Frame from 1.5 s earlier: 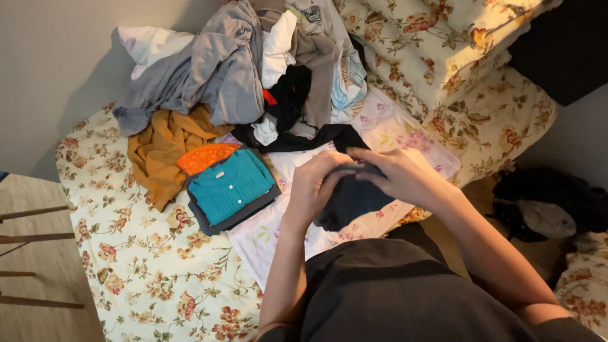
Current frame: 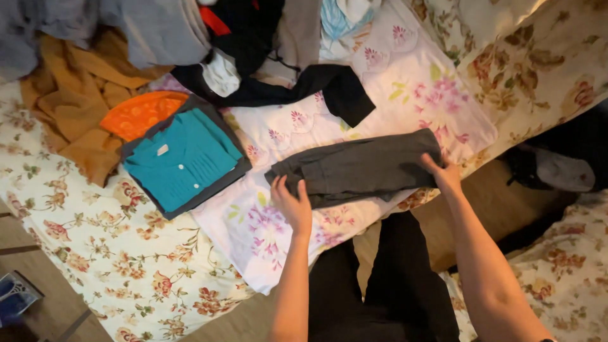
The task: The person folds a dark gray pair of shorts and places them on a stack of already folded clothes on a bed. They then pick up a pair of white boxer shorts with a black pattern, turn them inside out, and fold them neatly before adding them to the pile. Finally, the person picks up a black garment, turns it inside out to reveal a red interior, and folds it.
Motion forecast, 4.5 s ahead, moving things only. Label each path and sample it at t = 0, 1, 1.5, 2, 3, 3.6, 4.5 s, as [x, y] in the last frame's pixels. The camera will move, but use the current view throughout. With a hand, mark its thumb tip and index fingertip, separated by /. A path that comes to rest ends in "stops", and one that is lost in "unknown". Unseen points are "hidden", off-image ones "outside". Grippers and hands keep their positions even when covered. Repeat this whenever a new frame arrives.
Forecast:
dark gray shorts: [356, 169] [360, 169] [361, 171] [317, 176] [307, 174] [300, 164] [298, 164]
left hand: [304, 181]/[287, 176] [381, 186]/[390, 204] [360, 180]/[353, 161] [277, 184]/[271, 172] [326, 152]/[315, 146] [314, 131]/[308, 133] [300, 192]/[301, 209]
right hand: [418, 156]/[438, 153] [429, 157]/[435, 156] [422, 162]/[424, 156] [288, 207]/[286, 177] [340, 201]/[332, 197] [357, 190]/[357, 195] [337, 181]/[342, 191]

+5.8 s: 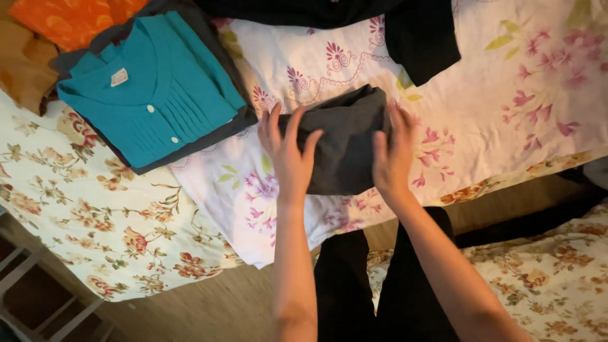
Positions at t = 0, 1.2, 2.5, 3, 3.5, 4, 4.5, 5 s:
dark gray shorts: [337, 143] [334, 139] [243, 165] [249, 174] [232, 193] stops
left hand: [324, 129]/[304, 108] [309, 153]/[284, 154] [232, 168]/[212, 160] [239, 170]/[208, 164] [296, 155]/[277, 135] [266, 72]/[257, 55] [306, 84]/[274, 25] unknown
right hand: [379, 129]/[389, 104] [369, 112]/[388, 109] [252, 165]/[240, 141] [265, 166]/[256, 144] [332, 23]/[333, 1] outside [336, 105]/[337, 93] [436, 239]/[441, 184]

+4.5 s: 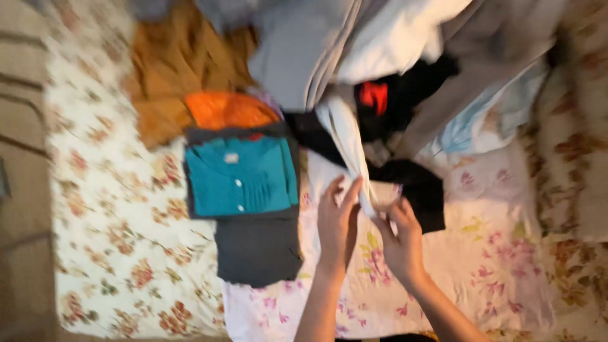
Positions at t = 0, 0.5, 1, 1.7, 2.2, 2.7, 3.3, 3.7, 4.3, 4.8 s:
white boxer shorts with black pattern: [349, 147] [382, 229] outside outside outside outside outside outside outside outside
left hand: [361, 204]/[362, 177] [401, 316]/[438, 328] outside outside outside outside outside outside outside outside
right hand: [372, 219]/[376, 214] [426, 286]/[434, 253] outside outside outside outside outside outside outside outside

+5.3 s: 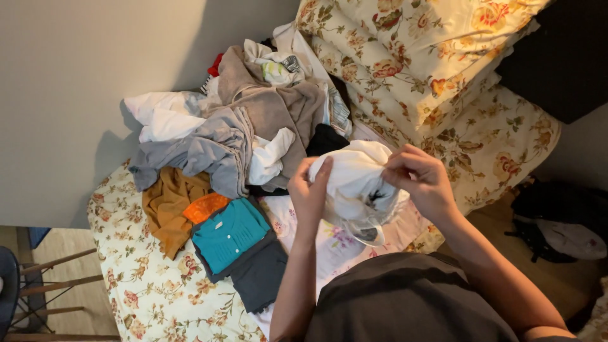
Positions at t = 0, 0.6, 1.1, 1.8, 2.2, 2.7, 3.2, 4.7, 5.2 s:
white boxer shorts with black pattern: [359, 187] [373, 175] [343, 199] [375, 190] [351, 205] [335, 209] [359, 196] [355, 214] [350, 196]
left hand: [332, 160]/[330, 166] [359, 173]/[350, 185] [318, 164]/[327, 184] [360, 186]/[347, 177] [329, 164]/[335, 188] [317, 168]/[321, 191] [349, 193]/[333, 183] [343, 213]/[345, 214] [352, 204]/[344, 198]
right hand: [380, 175]/[387, 177] [379, 154]/[384, 149] [359, 184]/[355, 180] [363, 172]/[367, 178] [347, 192]/[355, 189] [337, 201]/[338, 187] [352, 169]/[352, 170] [352, 214]/[358, 215] [347, 202]/[348, 199]

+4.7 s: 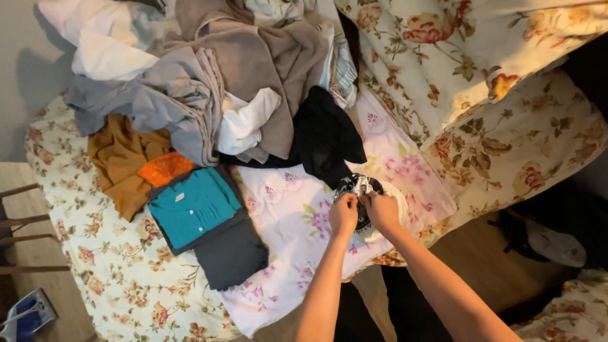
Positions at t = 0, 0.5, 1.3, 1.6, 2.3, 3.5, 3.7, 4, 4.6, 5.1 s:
white boxer shorts with black pattern: [368, 201] [380, 205] outside outside outside [321, 322] [321, 308] [333, 317] [342, 329] outside
left hand: [355, 200]/[356, 202] [381, 217]/[371, 204] [367, 323]/[365, 341] [337, 328]/outside outside/[377, 334] [305, 331]/[311, 324] [280, 311]/[296, 306] outside/[335, 306] outside/[331, 338] [371, 339]/[345, 327]
right hand: [363, 198]/[370, 199] [374, 214]/[376, 208] [429, 313]/[439, 319] [368, 341]/outside outside [350, 323]/[356, 312] [346, 310]/[359, 303] [375, 308]/[370, 309] [365, 294]/[373, 295] [406, 324]/[395, 333]

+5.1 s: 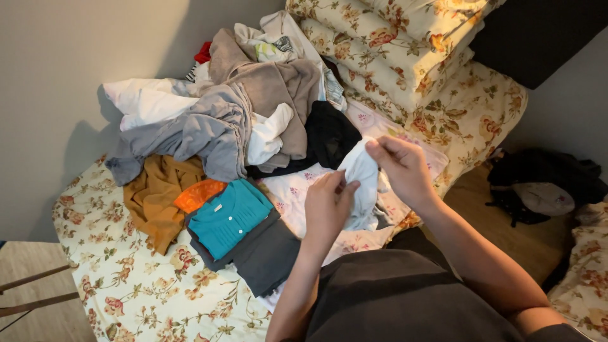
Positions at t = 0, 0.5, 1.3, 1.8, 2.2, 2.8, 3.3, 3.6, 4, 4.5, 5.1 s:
white boxer shorts with black pattern: [361, 188] [352, 179] [367, 176] [346, 193] [373, 190] [355, 207] [377, 194] [376, 196] [374, 191] [367, 201] [377, 194]
left hand: [363, 184]/[346, 187] [342, 159]/[341, 169] [336, 180]/[337, 179] [313, 162]/[309, 160] [373, 193]/[365, 193] [356, 173]/[352, 182] [366, 200]/[347, 191] [364, 188]/[351, 185] [354, 179]/[343, 169] [358, 172]/[355, 174] [374, 188]/[361, 187]
right hand: [371, 143]/[369, 156] [366, 170]/[369, 164] [400, 133]/[406, 121] [367, 172]/[372, 178] [373, 155]/[371, 166] [356, 184]/[359, 182] [393, 150]/[394, 165] [382, 160]/[387, 163] [393, 151]/[392, 158] [387, 160]/[394, 161] [371, 165]/[376, 173]

